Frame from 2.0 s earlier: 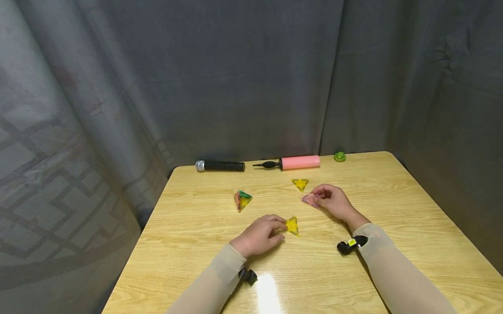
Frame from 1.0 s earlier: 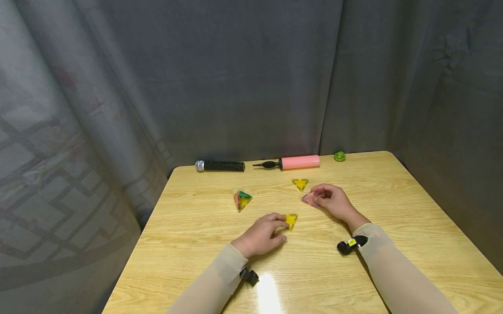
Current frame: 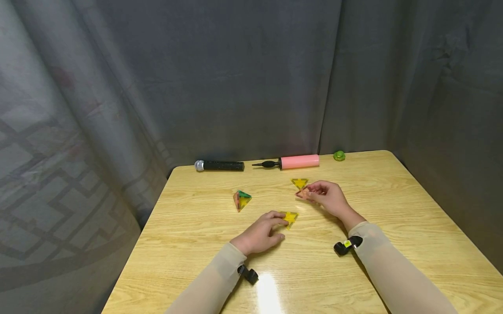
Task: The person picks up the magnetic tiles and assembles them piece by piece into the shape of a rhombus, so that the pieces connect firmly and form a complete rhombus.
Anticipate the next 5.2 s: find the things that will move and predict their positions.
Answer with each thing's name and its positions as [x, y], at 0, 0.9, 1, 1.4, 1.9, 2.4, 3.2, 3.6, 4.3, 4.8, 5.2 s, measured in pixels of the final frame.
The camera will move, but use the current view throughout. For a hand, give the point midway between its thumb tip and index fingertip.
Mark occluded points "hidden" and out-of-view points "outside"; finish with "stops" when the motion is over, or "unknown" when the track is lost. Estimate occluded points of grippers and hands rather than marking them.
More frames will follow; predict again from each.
pink triangular magnetic tile: [303, 194] [294, 197] [293, 197] [289, 201] [288, 205] [286, 207] stops
right hand: [312, 192] [302, 195] [301, 196] [297, 200] [295, 204] [294, 207] [293, 209] [294, 207] [307, 190] [311, 181] [309, 181]

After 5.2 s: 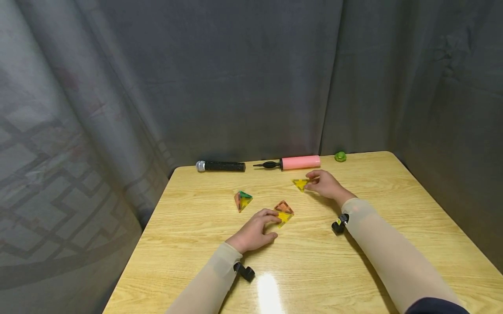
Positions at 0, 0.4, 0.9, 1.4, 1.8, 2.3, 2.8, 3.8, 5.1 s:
yellow triangular magnetic tile: [301, 184] [301, 183] [301, 183] [303, 184] [304, 185] [310, 185] [312, 187] [315, 190] [299, 192]
right hand: [310, 182] [306, 183] [305, 184] [305, 186] [307, 186] [313, 186] [317, 186] [323, 190] [308, 190]

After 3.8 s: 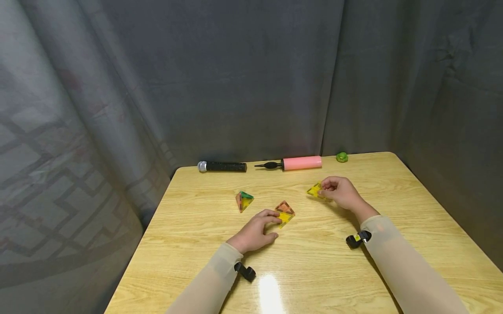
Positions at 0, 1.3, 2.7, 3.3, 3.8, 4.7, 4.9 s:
yellow triangular magnetic tile: [316, 191] [300, 192] [289, 212] [287, 214] stops
right hand: [324, 191] [309, 191] [297, 208] [295, 212] stops

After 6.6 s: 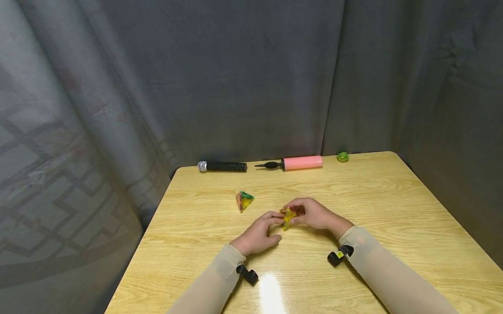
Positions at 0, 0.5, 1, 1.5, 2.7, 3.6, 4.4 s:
yellow triangular magnetic tile: [287, 220] [289, 218] [297, 216] [300, 214] [299, 215] [293, 220] [291, 222]
pink triangular magnetic tile: [287, 210] [289, 209] [298, 207] [301, 206] [301, 206] [294, 212] [292, 214]
yellow triangular magnetic tile: [289, 217] [292, 216] [299, 213] [302, 212] [302, 213] [296, 219] [294, 221]
multicolored magnetic tile pyramid: [244, 201] [244, 201] [244, 201] [244, 201] [252, 211] [265, 219] [274, 223]
left hand: [287, 230] [278, 215] [251, 195] [242, 196] [255, 211] [267, 219] [276, 224]
right hand: [289, 217] [293, 215] [302, 213] [307, 210] [307, 212] [303, 219] [301, 221]

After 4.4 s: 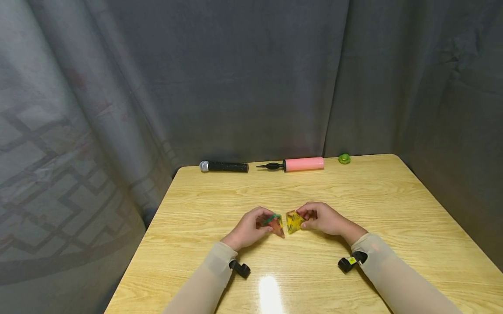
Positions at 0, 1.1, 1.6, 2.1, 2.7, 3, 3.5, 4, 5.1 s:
yellow triangular magnetic tile: [292, 223] [292, 225] [292, 225] [291, 225] [291, 225] [291, 221] [291, 215] [294, 208] [294, 207]
pink triangular magnetic tile: [293, 215] [292, 215] [291, 215] [291, 214] [289, 215] [289, 211] [290, 206] [293, 199] [293, 198]
yellow triangular magnetic tile: [296, 222] [294, 224] [294, 224] [294, 223] [293, 222] [292, 219] [293, 213] [296, 205] [296, 205]
multicolored magnetic tile pyramid: [276, 224] [279, 226] [279, 226] [279, 225] [279, 224] [279, 220] [280, 214] [283, 208] [283, 207]
left hand: [277, 225] [280, 226] [280, 226] [280, 227] [279, 225] [278, 220] [279, 214] [281, 209] [281, 209]
right hand: [302, 222] [303, 224] [302, 222] [302, 220] [301, 218] [301, 215] [303, 208] [304, 200] [305, 199]

